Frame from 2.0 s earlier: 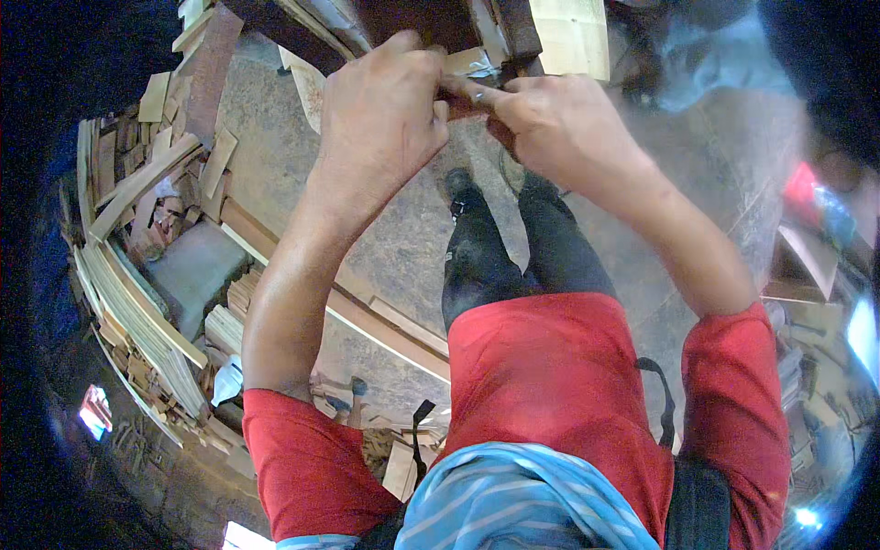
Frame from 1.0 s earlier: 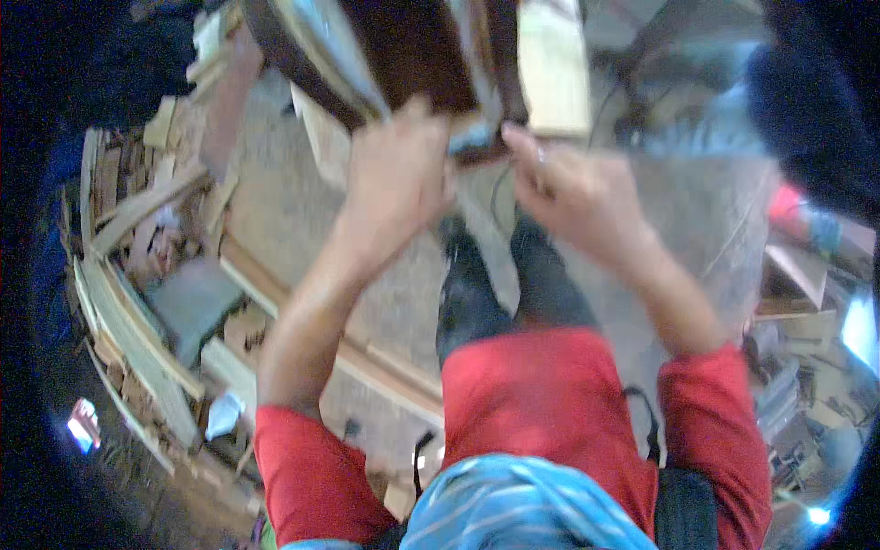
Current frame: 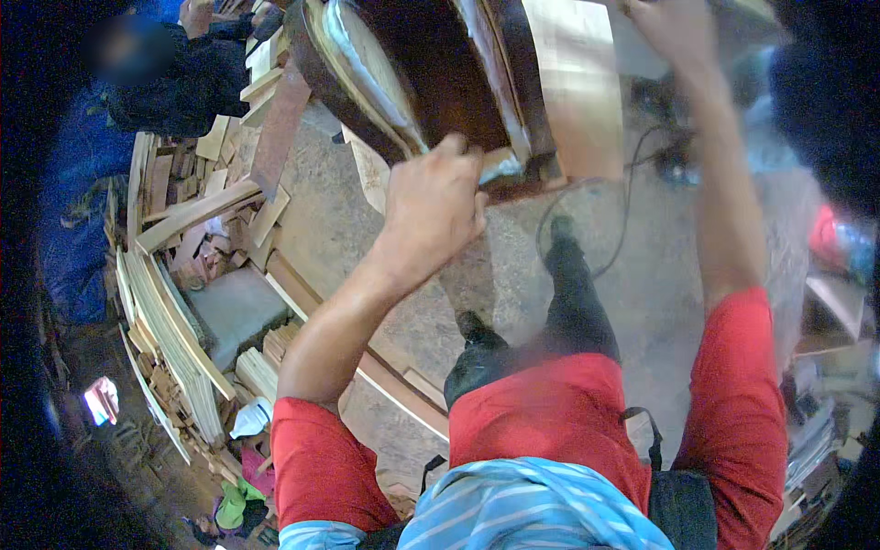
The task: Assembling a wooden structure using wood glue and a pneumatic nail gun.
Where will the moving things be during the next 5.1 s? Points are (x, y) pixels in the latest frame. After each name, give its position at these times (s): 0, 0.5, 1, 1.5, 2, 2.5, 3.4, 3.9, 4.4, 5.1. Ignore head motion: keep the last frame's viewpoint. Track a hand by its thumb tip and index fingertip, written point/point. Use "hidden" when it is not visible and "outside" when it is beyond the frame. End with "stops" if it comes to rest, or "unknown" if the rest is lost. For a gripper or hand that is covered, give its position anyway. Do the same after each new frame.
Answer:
teal pneumatic nail gun: (564, 96) (581, 223) (535, 152) (527, 151) (523, 148) (509, 147) (518, 147) (477, 190) (473, 161) (484, 114)
left hand: (473, 198)/(467, 174) (459, 88)/(447, 62) (450, 67)/(440, 31) (450, 65)/(441, 30) (438, 61)/(433, 28) (432, 60)/(417, 42) (447, 59)/(435, 34) (437, 63)/(414, 43) (481, 32)/(445, 3) outside
right hand: (629, 6)/outside (549, 247)/(561, 212) (497, 181)/(500, 154) (491, 173)/(494, 151) (475, 178)/(482, 150) (459, 179)/(470, 152) (479, 175)/(491, 151) (437, 211)/(453, 186) (423, 180)/(436, 169) (434, 118)/(444, 122)

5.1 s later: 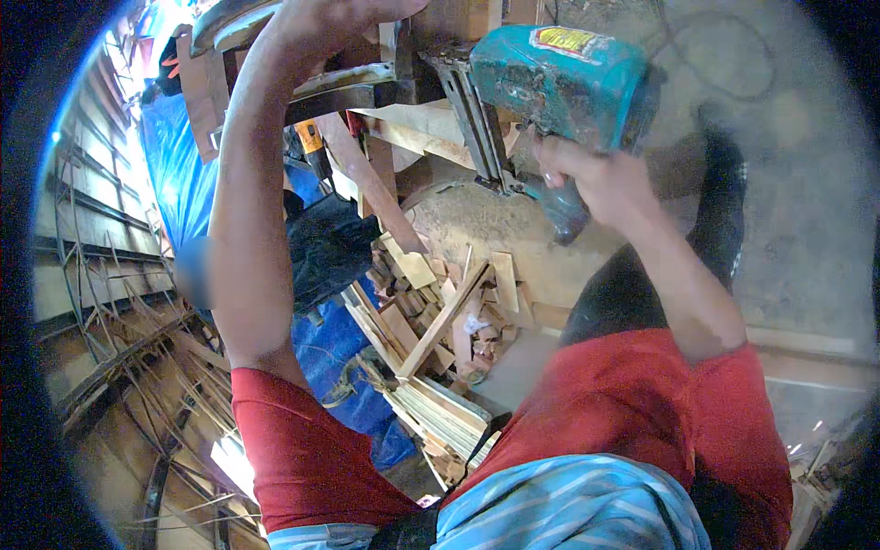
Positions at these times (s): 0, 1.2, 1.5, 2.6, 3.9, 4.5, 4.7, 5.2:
teal pneumatic nail gun: (553, 103) (543, 128) (538, 130) (544, 128) (534, 127) (523, 126) stops
left hand: (393, 9)/(365, 28) (391, 81)/(383, 77) (391, 85)/(383, 85) (395, 81)/(388, 83) (384, 72)/(379, 77) (420, 38)/(345, 70) (419, 37)/(346, 69) (426, 38)/(348, 70)
right hand: (525, 150)/(539, 144) (529, 173)/(535, 180) (526, 174)/(530, 181) (533, 172)/(540, 187) (524, 176)/(533, 183) (508, 174)/(514, 175) (504, 172)/(511, 173) (500, 174)/(505, 165)

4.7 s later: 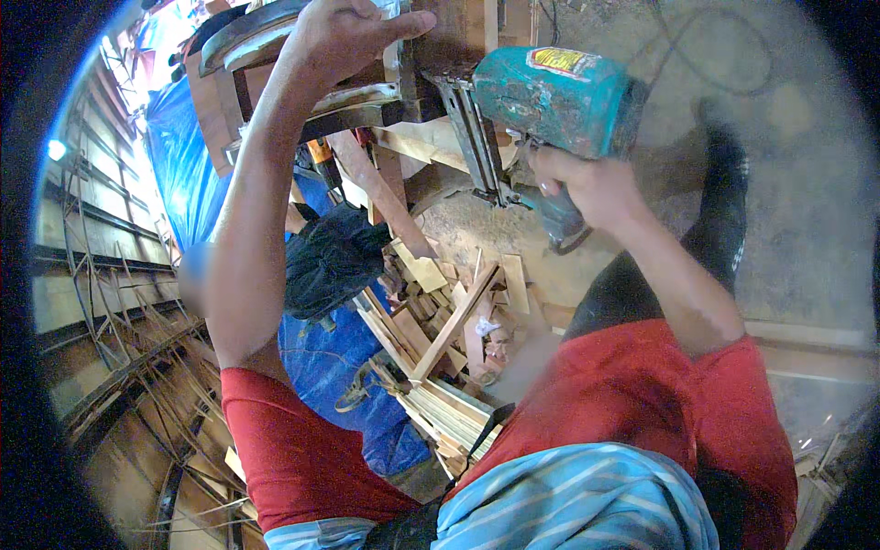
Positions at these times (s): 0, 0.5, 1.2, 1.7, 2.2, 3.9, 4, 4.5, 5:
teal pneumatic nail gun: (545, 113) (545, 116) (608, 106) (587, 98) (579, 95) (741, 88) (778, 75) hidden hidden
left hand: (433, 19)/(355, 51) (442, 19)/(358, 52) (468, 108)/(422, 81) (468, 97)/(425, 85) (465, 98)/(425, 86) (772, 197)/(721, 85) (810, 198)/(759, 72) unknown
right hand: (527, 161)/(534, 162) (523, 164)/(527, 154) (595, 152)/(589, 163) (579, 145)/(587, 162) (573, 140)/(581, 166) (784, 119)/(750, 73) (822, 100)/(789, 54) unknown

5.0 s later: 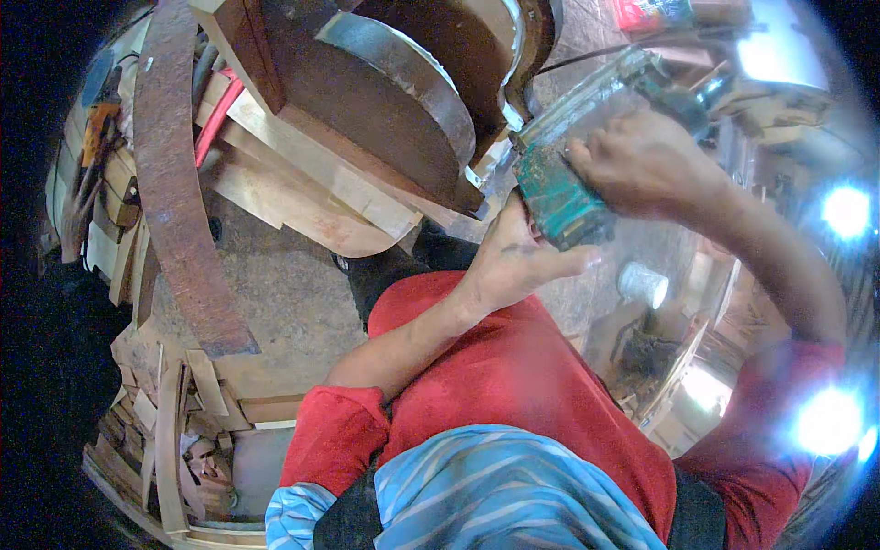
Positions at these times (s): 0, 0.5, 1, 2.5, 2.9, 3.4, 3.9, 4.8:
teal pneumatic nail gun: (580, 158) (566, 158) (532, 223) (545, 181) (456, 205) (490, 227) (501, 244) (494, 189)
left hand: (593, 261)/(567, 185) (583, 265)/(551, 176) (467, 325)/(440, 290) (436, 291)/(383, 259) (451, 295)/(411, 285) (439, 295)/(429, 276) (448, 310)/(444, 299) (441, 298)/(408, 282)
right hand: (597, 171)/(602, 156) (593, 177)/(578, 151) (565, 261)/(536, 215) (575, 206)/(543, 191) (489, 242)/(499, 244) (502, 220)/(520, 234) (530, 240)/(540, 256) (519, 256)/(500, 247)

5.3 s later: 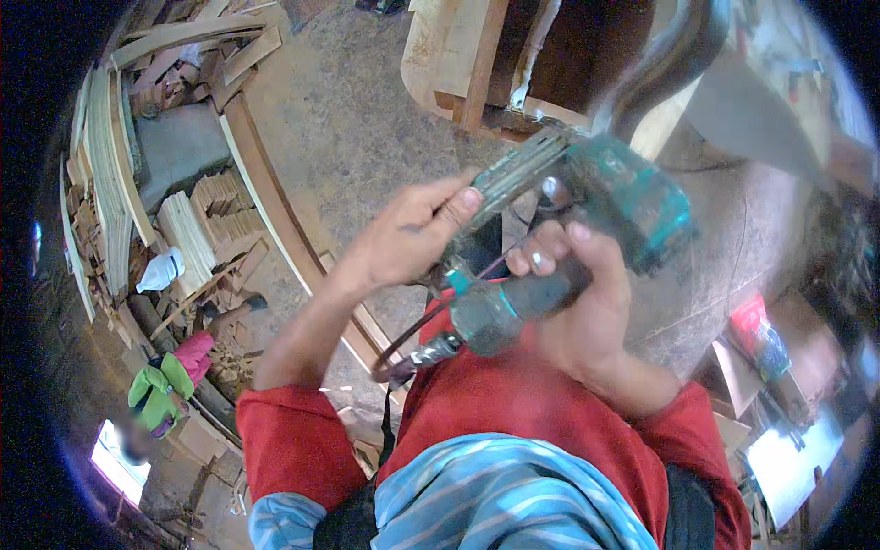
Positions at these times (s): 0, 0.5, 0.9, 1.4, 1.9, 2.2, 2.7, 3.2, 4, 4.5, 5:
teal pneumatic nail gun: (577, 223) (581, 226) (550, 245) (520, 259) (484, 280) (468, 284) (443, 285) (430, 282) (711, 312) (794, 307) (782, 247)
left hand: (477, 195)/(482, 176) (493, 172)/(509, 177) (465, 173)/(466, 197) (436, 190)/(428, 221) (399, 205)/(402, 229) (386, 211)/(386, 247) (362, 204)/(352, 242) (346, 209)/(353, 236) (440, 138)/(398, 98) (323, 93)/(269, 91) (731, 65)/(741, 37)
right hand: (578, 227)/(567, 235) (613, 213)/(581, 196) (599, 238)/(554, 205) (576, 264)/(495, 225) (534, 299)/(441, 267) (529, 303)/(410, 284) (520, 291)/(394, 273) (505, 290)/(402, 250) (739, 352)/(731, 310) (786, 319)/(786, 301) (759, 252)/(760, 252)

